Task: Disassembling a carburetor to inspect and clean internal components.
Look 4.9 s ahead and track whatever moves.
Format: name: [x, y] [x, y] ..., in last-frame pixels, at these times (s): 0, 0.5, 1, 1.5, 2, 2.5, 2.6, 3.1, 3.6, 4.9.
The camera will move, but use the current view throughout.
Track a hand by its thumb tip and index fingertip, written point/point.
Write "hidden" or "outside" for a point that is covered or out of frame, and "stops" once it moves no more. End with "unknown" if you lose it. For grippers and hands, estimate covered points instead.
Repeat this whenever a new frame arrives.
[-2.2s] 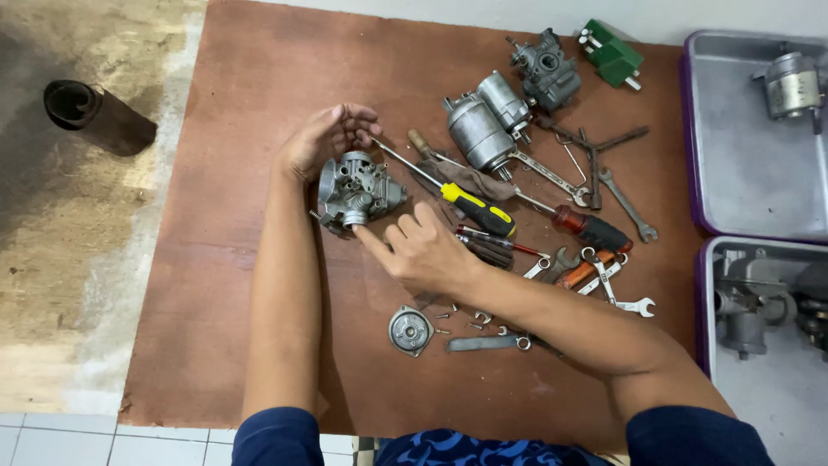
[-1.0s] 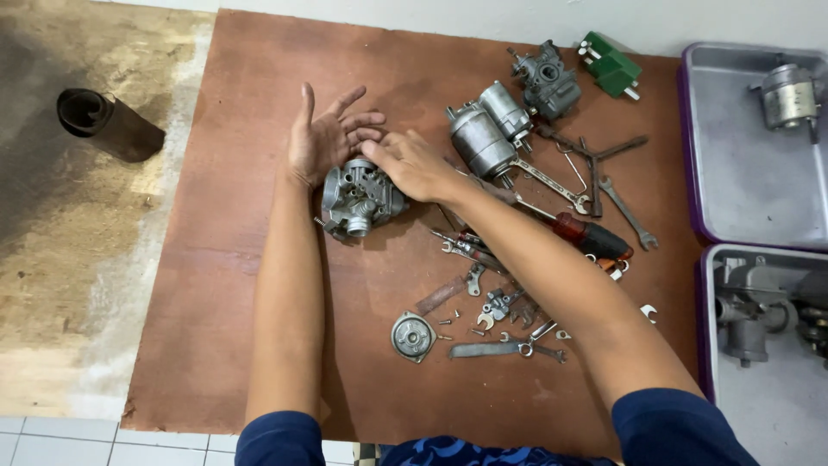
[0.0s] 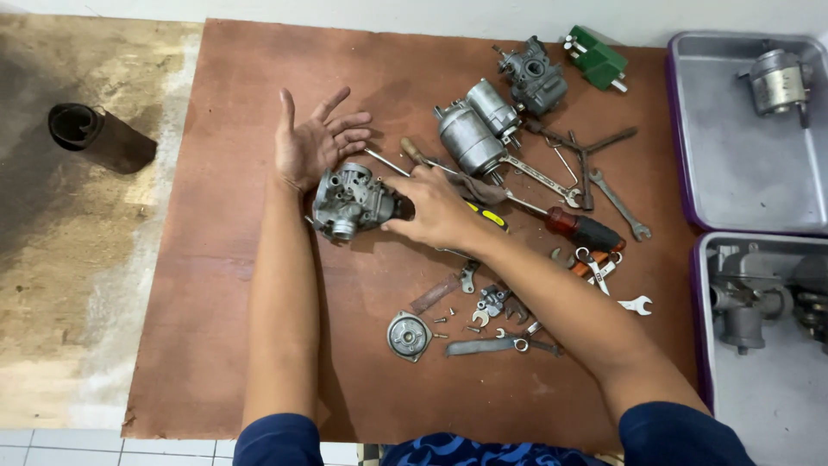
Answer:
silver carburetor with round throttle pulley: [354, 202] [350, 196] [353, 194] [356, 186] [356, 186] [359, 183] [351, 190] [359, 208] [356, 217] [364, 212]
left hand: [279, 95]/[351, 87] [275, 93]/[358, 93] [280, 91]/[363, 97] [281, 89]/[358, 86] [299, 85]/[355, 79] [287, 87]/[358, 85] [283, 86]/[358, 84] [275, 85]/[357, 80] [280, 86]/[360, 83] [282, 91]/[356, 84]
right hand: [391, 227]/[383, 185] [374, 219]/[376, 188] [376, 223]/[373, 180] [415, 221]/[413, 163] [423, 214]/[414, 169] [364, 211]/[362, 169] [365, 218]/[375, 165] [381, 195]/[396, 201] [384, 198]/[404, 235] [439, 234]/[439, 229]

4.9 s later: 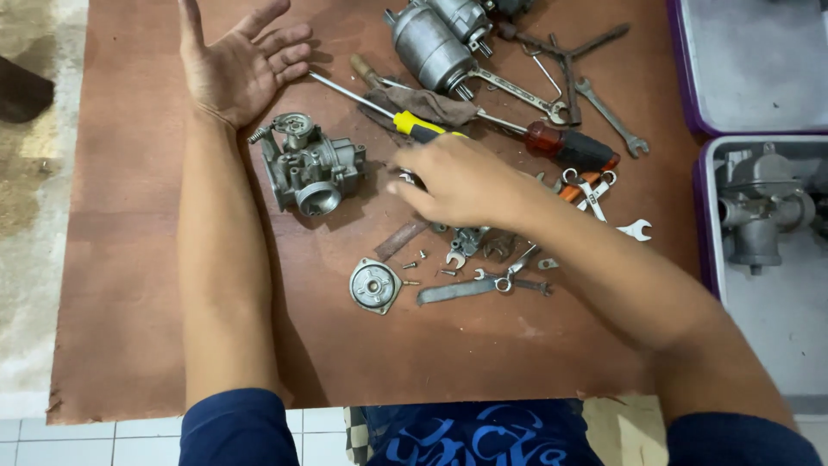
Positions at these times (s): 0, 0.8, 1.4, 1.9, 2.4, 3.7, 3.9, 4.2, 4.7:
silver carburetor with round throttle pulley: [310, 166] [310, 166] [310, 166] [324, 164] [324, 175] [335, 194] stops
short dark-handled screwdriver: hidden [434, 178] [457, 181] [459, 165] [450, 164] [424, 205] [425, 203] [425, 205] [427, 212]
left hand: [179, 6]/[287, 1] [197, 4]/[296, 2] [225, 27]/[319, 57] [276, 135]/[330, 94] [322, 186]/[333, 113] [318, 197]/[342, 134] stops
right hand: [398, 184]/[401, 179] [457, 192]/[466, 170] [467, 192]/[481, 171] [456, 173]/[473, 156] [462, 173]/[454, 152] [428, 202]/[418, 219] [429, 198]/[421, 219] stops

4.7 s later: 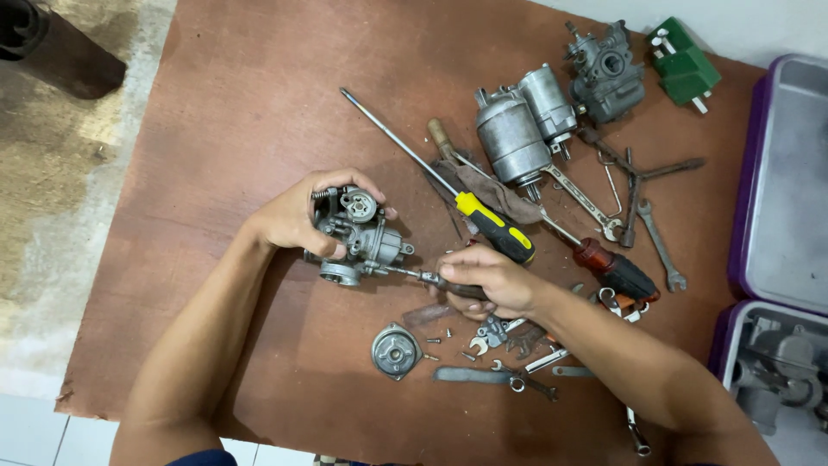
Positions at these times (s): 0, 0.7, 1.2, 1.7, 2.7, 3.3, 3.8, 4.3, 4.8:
short dark-handled screwdriver: [442, 282] [438, 278] [445, 271] [441, 272] [434, 268] [435, 268] [438, 260] [437, 259] [452, 252]
left hand: [343, 260]/[382, 201] [347, 261]/[384, 203] [349, 213]/[385, 185] [340, 202]/[384, 191] [346, 208]/[387, 185] [348, 209]/[387, 188] [350, 199]/[383, 174] [355, 204]/[386, 180] [350, 209]/[384, 184]
right hand: [445, 266]/[434, 281] [440, 282]/[421, 275] [442, 283]/[431, 264] [437, 281]/[421, 276] [434, 268]/[423, 249] [432, 273]/[433, 256] [427, 255]/[436, 252] [426, 254]/[432, 258] [447, 253]/[453, 243]

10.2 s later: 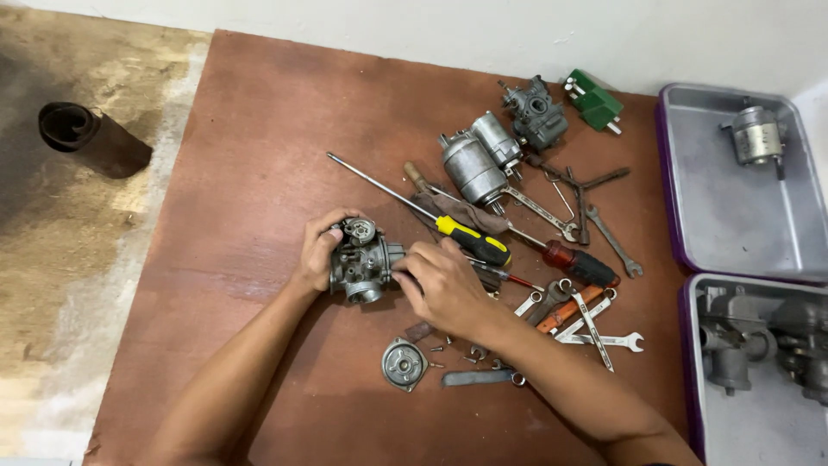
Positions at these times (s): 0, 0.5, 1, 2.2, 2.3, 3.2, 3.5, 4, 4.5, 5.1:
short dark-handled screwdriver: hidden [446, 264] [451, 267] [446, 271] [447, 270] [443, 273] [439, 270] [438, 274] stops
right hand: [396, 275]/[395, 269] [448, 255]/[456, 244] [452, 273]/[459, 262] [442, 274]/[431, 267] [443, 275]/[432, 268] [425, 279]/[422, 265] [427, 274]/[424, 264] [418, 274]/[420, 269] [414, 275]/[418, 271] [414, 272]/[413, 269]

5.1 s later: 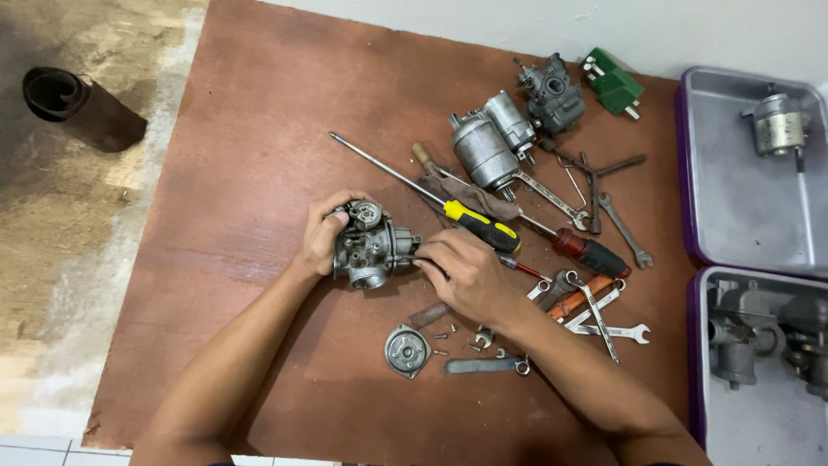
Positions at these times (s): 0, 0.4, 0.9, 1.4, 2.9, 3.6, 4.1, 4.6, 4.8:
right hand: [418, 257]/[417, 254] [412, 259]/[409, 253] [405, 263]/[400, 251] stops

